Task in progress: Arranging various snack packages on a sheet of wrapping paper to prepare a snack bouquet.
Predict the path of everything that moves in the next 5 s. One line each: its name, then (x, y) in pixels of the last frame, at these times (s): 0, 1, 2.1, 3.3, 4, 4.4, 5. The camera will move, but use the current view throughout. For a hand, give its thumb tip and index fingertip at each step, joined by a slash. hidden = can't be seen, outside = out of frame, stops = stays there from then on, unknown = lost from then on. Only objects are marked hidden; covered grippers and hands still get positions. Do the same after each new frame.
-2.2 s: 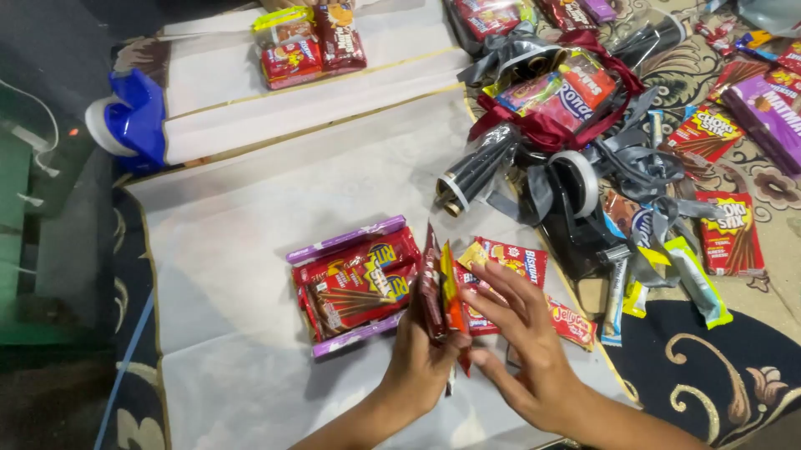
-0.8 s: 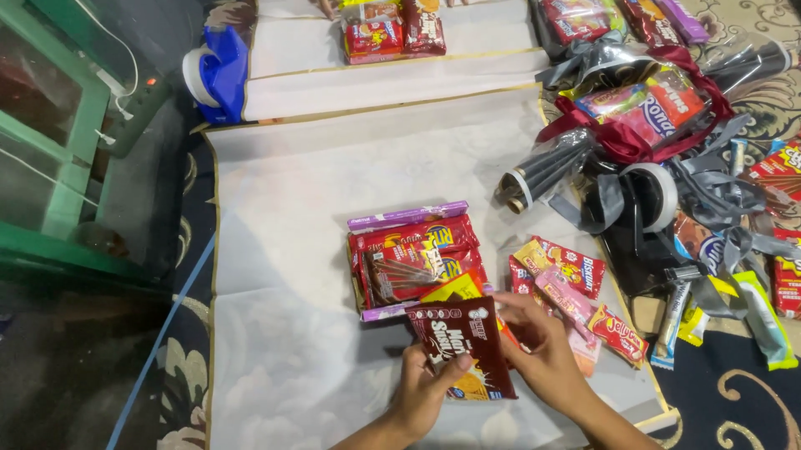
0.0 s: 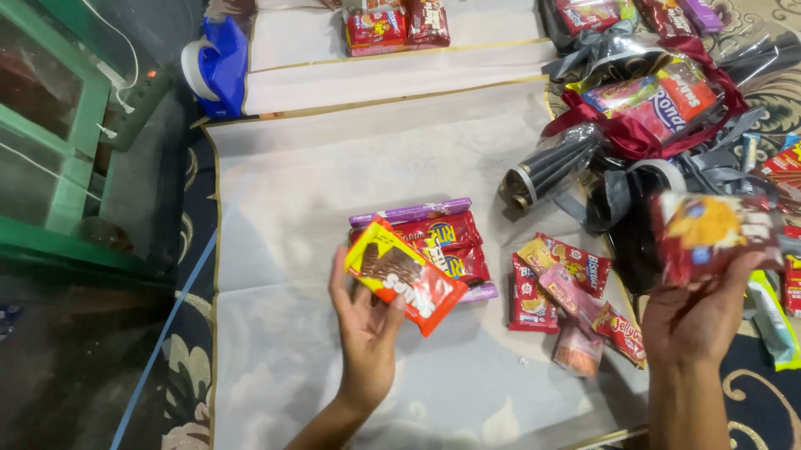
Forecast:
orange and yellow Snaps packet: (404, 275) (476, 242) (435, 277) (456, 285) (474, 245) (462, 246) (459, 244)
brown Mari Susu biscuit packet: (718, 235) (740, 211) stops
red Choki Stix packet: hidden (409, 257) (470, 242) (764, 188) stops
left hand: (399, 299)/(340, 249) (399, 280)/(387, 242) (454, 283)/(450, 262) (450, 282)/(427, 246) (414, 253)/(409, 226) (407, 210)/(407, 192) (452, 214)/(445, 199)
right hand: (760, 255)/(727, 219) (486, 263)/(478, 209) (503, 264)/(492, 238) (464, 347)/(460, 237) (483, 293)/(476, 208) (468, 293)/(465, 208) (462, 287)/(463, 205)

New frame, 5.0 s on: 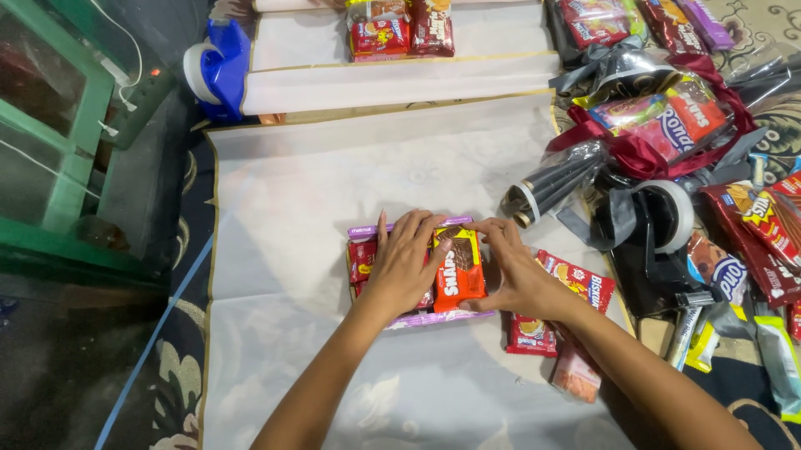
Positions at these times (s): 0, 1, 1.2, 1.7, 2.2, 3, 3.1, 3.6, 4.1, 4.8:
red Biskuat packet: (531, 334) (531, 334) (531, 334) (531, 334) (531, 334) (531, 334) (531, 334) (531, 334) (531, 324) (535, 312)
pink JellyGum packet: hidden hidden hidden hidden hidden hidden hidden hidden (574, 331) (631, 308)
left hand: (452, 237)/(445, 219) (455, 250)/(445, 217) (456, 250)/(449, 218) (462, 266)/(445, 209) (385, 333)/(404, 241) (389, 340)/(411, 245) (390, 340)/(411, 245) (458, 354)/(457, 259) (521, 367)/(519, 340) (525, 383)/(538, 366)
right hand: (460, 311)/(463, 226) (470, 303)/(460, 286) (462, 328)/(461, 288) (473, 319)/(460, 285) (472, 319)/(462, 285) (473, 328)/(462, 287) (475, 328)/(462, 285) (550, 303)/(547, 278) (603, 326)/(592, 310) (625, 311)/(631, 285)

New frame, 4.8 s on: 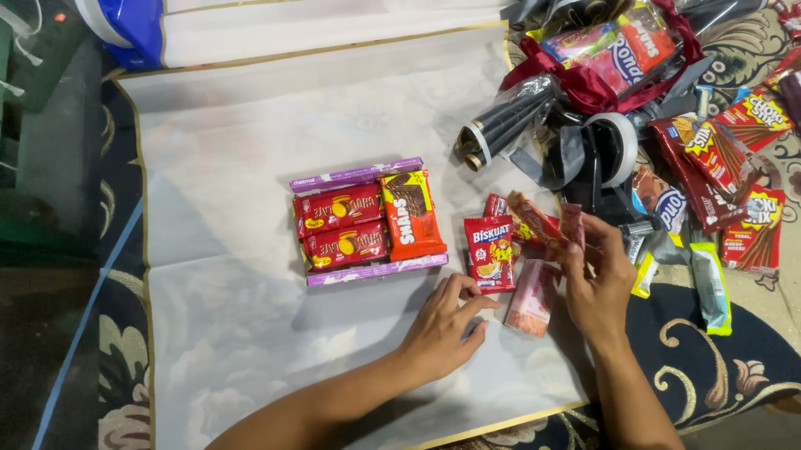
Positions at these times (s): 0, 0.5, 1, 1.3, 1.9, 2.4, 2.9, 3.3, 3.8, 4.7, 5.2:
orange and yellow Snaps packet: (411, 214) (411, 214) (411, 214) (411, 214) (411, 214) (416, 214) (457, 183) (427, 196) (411, 207) stops
red Biskuat packet: (491, 252) (490, 254) (500, 253) (499, 254) (450, 256) (375, 203) (396, 215) (399, 223) hidden hidden hidden
pink JellyGum packet: (572, 233) (536, 234) (548, 226) stops
left hand: (482, 322)/(493, 304) (478, 318)/(488, 281) (477, 314)/(485, 275) (479, 319)/(491, 286) (442, 259)/(443, 236) (380, 220)/(360, 177) (393, 227)/(381, 185) (397, 229)/(391, 193) (380, 215)/(379, 196) (430, 273)/(436, 233) (423, 272)/(437, 233)
right hand: (574, 243)/(580, 218) (531, 253)/(535, 227) (521, 262)/(524, 250) (521, 261)/(525, 247) (476, 280)/(481, 256) (429, 235)/(439, 194) (473, 198)/(466, 161) (448, 212)/(449, 172) (429, 227)/(434, 186) (445, 181)/(433, 146) (433, 193)/(425, 153)

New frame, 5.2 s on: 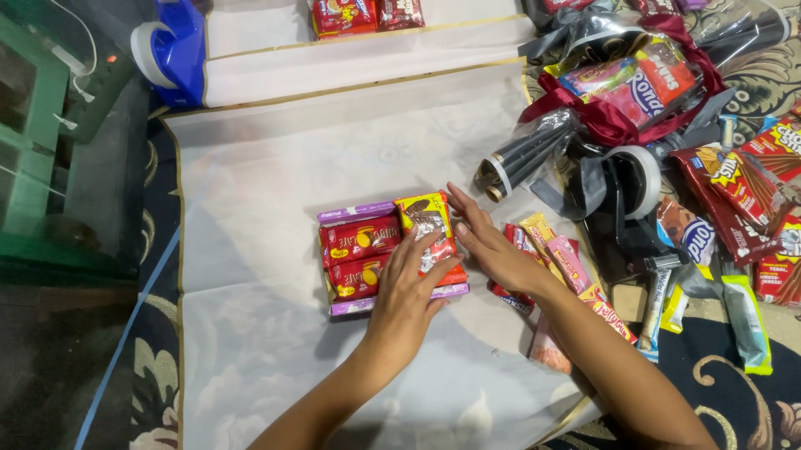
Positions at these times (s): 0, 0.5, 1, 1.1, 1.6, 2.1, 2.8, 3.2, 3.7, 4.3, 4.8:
red Biskuat packet: (511, 295) (511, 295) (511, 295) (511, 295) (511, 295) (511, 295) (521, 292) (529, 292) stops
pink Kue Sachima packet: (549, 345) (549, 345) (549, 345) (549, 345) (549, 345) (549, 345) (549, 345) (549, 345) (563, 338) (567, 324) (516, 326)
left hand: (443, 300)/(456, 262) (436, 297)/(456, 257) (435, 306)/(458, 256) (430, 304)/(457, 252) (428, 300)/(457, 251) (429, 303)/(458, 252) (520, 346)/(542, 313) (522, 344)/(531, 310) (520, 345)/(529, 308) (537, 385)/(523, 322) (524, 353)/(500, 284)
right hand: (454, 224)/(446, 184) (455, 223)/(449, 183) (456, 224)/(449, 188) (457, 224)/(450, 188) (456, 225)/(449, 187) (460, 226)/(452, 186) (575, 246)/(568, 221) (555, 279)/(549, 254) (558, 335)/(536, 295) (557, 343)/(569, 300) (495, 377)/(515, 297)

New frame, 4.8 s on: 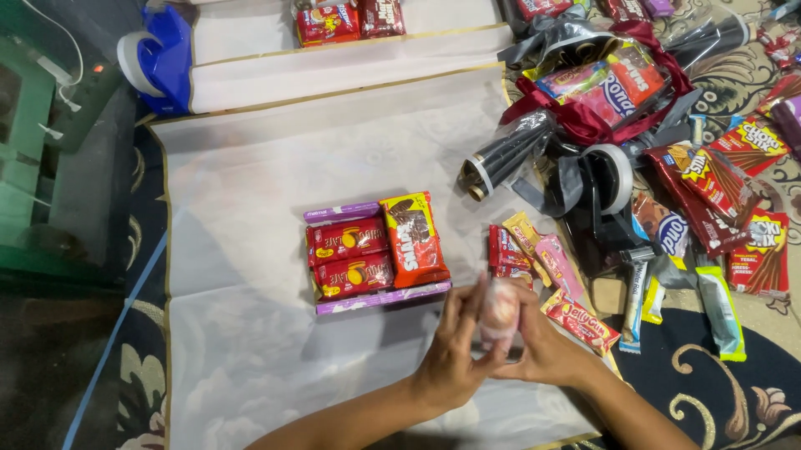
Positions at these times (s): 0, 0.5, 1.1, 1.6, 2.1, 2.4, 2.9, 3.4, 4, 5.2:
orange and yellow Snaps packet: (414, 239) (414, 239) (414, 239) (409, 234) (403, 229) (394, 231) stops
red Biskuat packet: (506, 246) (506, 246) (506, 246) (506, 246) (506, 246) (506, 246) (506, 246) (502, 242) (517, 267) (332, 257)
red Biskuat packet: (516, 276) (516, 276) (516, 276) (516, 276) (516, 276) (516, 276) (516, 276) (516, 276) (516, 276) (489, 289)
pink Kue Sachima packet: (498, 312) (369, 237) (371, 245) (370, 242) (369, 240) (360, 239) stops
pink JellyGum packet: (558, 266) (558, 266) (558, 266) (558, 266) (558, 266) (558, 266) (549, 255) hidden hidden (582, 265)
left hand: (507, 341)/(483, 275) (371, 244)/(352, 200) (362, 238)/(350, 225) (367, 235)/(356, 213) (349, 224)/(347, 203) (364, 220)/(360, 190) (497, 336)/(508, 311) (501, 348)/(510, 304) (476, 306)/(501, 279) (321, 266)/(310, 236)
right hand: (483, 368)/(500, 289) (493, 320)/(488, 284) (470, 306)/(460, 276) (410, 268)/(411, 219) (411, 265)/(410, 221) (443, 252)/(439, 227) (528, 270)/(535, 248) (503, 259)/(501, 227) (546, 268)/(532, 262) (494, 273)/(481, 267)

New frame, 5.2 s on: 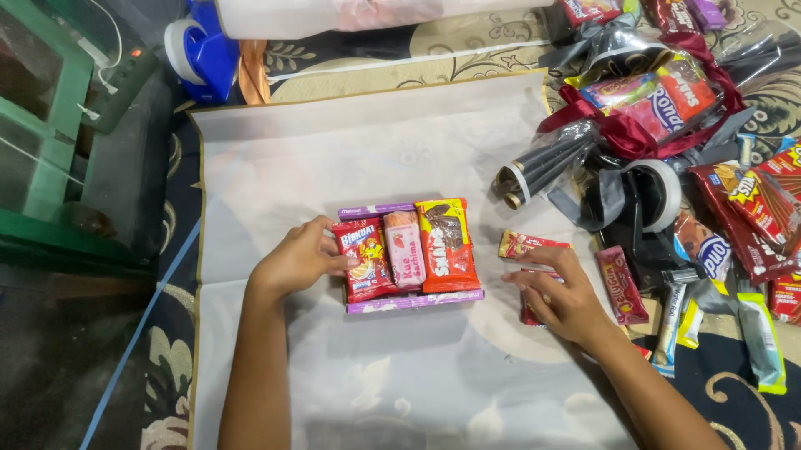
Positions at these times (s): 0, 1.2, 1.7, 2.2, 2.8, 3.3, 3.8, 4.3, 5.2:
pink JellyGum packet: (619, 284) (604, 270) (582, 282) (527, 305) (445, 251) (337, 258) (358, 258) (356, 258) (368, 256)
yellow and red JellyGum packet: (533, 247) (533, 247) (533, 247) (533, 247) (539, 248) (444, 268) (390, 255) (387, 254) (394, 252)
left hand: (351, 265)/(340, 234) (493, 326)/(493, 308) (522, 336)/(525, 326) (535, 334)/(527, 327) (441, 256)/(451, 246) (328, 265)/(320, 207) (355, 263)/(351, 222) (354, 266)/(353, 223) (368, 247)/(362, 221)
right hand: (525, 284)/(512, 277) (602, 261)/(614, 262) (574, 266)/(593, 263) (564, 276)/(546, 256) (547, 262)/(563, 252) (448, 279)/(437, 236) (392, 262)/(383, 230) (391, 261)/(383, 228) (405, 247)/(394, 214)

